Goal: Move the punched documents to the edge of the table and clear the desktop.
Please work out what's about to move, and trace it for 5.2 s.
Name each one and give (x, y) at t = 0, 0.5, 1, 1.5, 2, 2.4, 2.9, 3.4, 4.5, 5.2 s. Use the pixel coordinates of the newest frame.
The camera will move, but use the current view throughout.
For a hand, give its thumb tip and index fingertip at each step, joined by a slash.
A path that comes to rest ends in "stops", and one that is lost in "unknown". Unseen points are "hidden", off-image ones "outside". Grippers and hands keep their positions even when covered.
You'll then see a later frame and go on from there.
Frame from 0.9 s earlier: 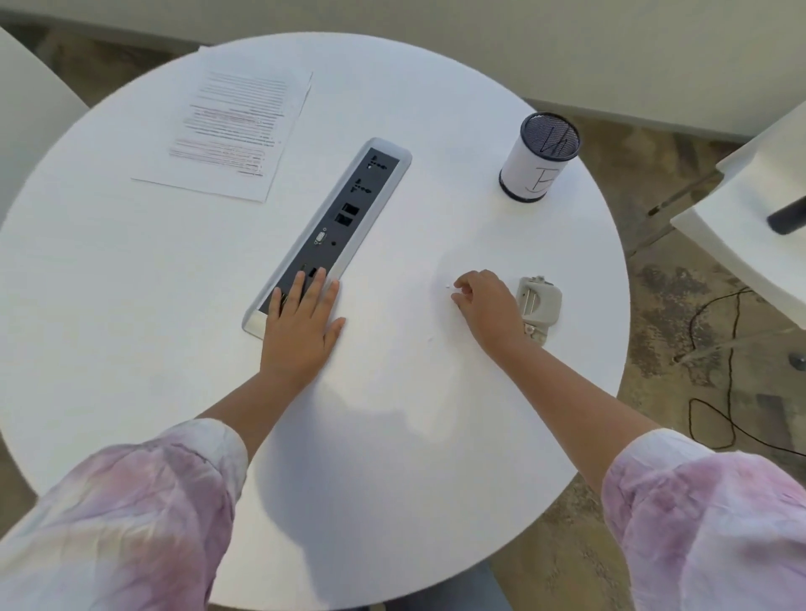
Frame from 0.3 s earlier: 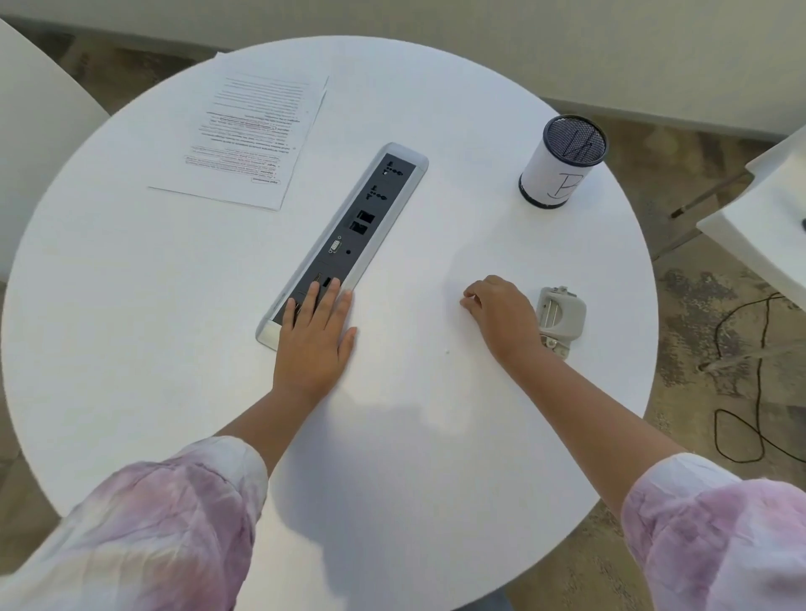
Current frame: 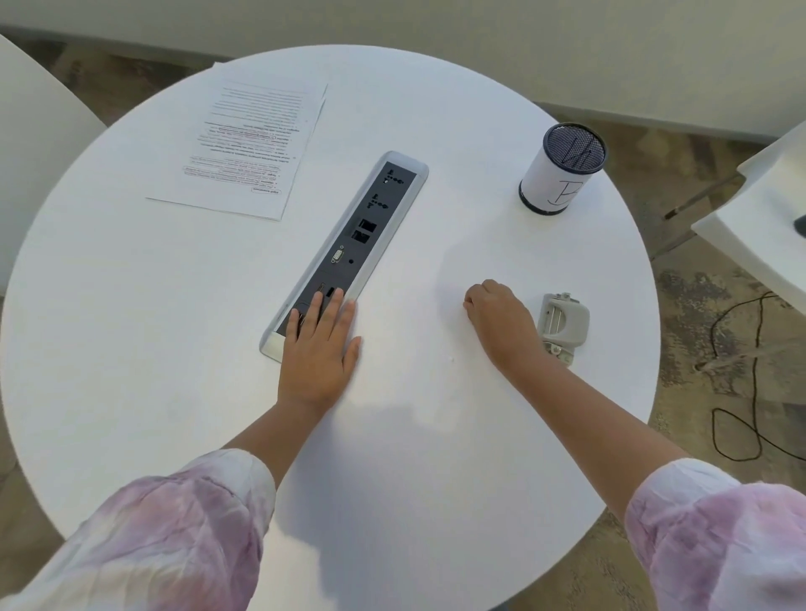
tiny white paper punch scrap: hidden hidden (485, 291) (589, 142) hidden hidden hidden hidden hidden hidden
right hand: (475, 299)/(476, 303) (472, 305)/(472, 298) (499, 277)/(479, 287) (615, 121)/(586, 135) (590, 124)/(576, 141) (474, 286)/(472, 288) (472, 295)/(472, 296) (471, 295)/(473, 300) (597, 122)/(593, 135) (466, 327)/(455, 323)

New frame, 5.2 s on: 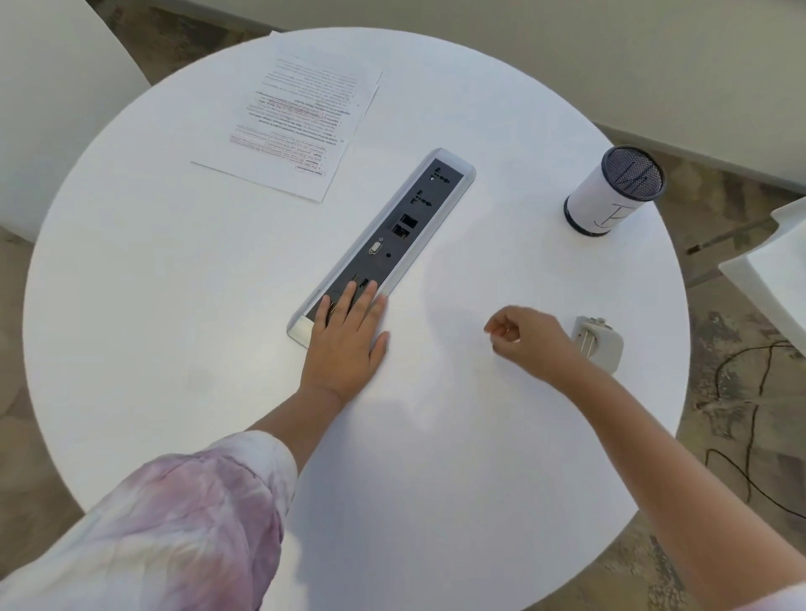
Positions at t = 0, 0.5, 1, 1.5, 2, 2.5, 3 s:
right hand: (498, 338)/(487, 333) (484, 370)/(481, 367) (484, 369)/(482, 372) (513, 331)/(510, 336) (644, 186)/(644, 196) (646, 157)/(640, 161) (643, 192)/(638, 183)

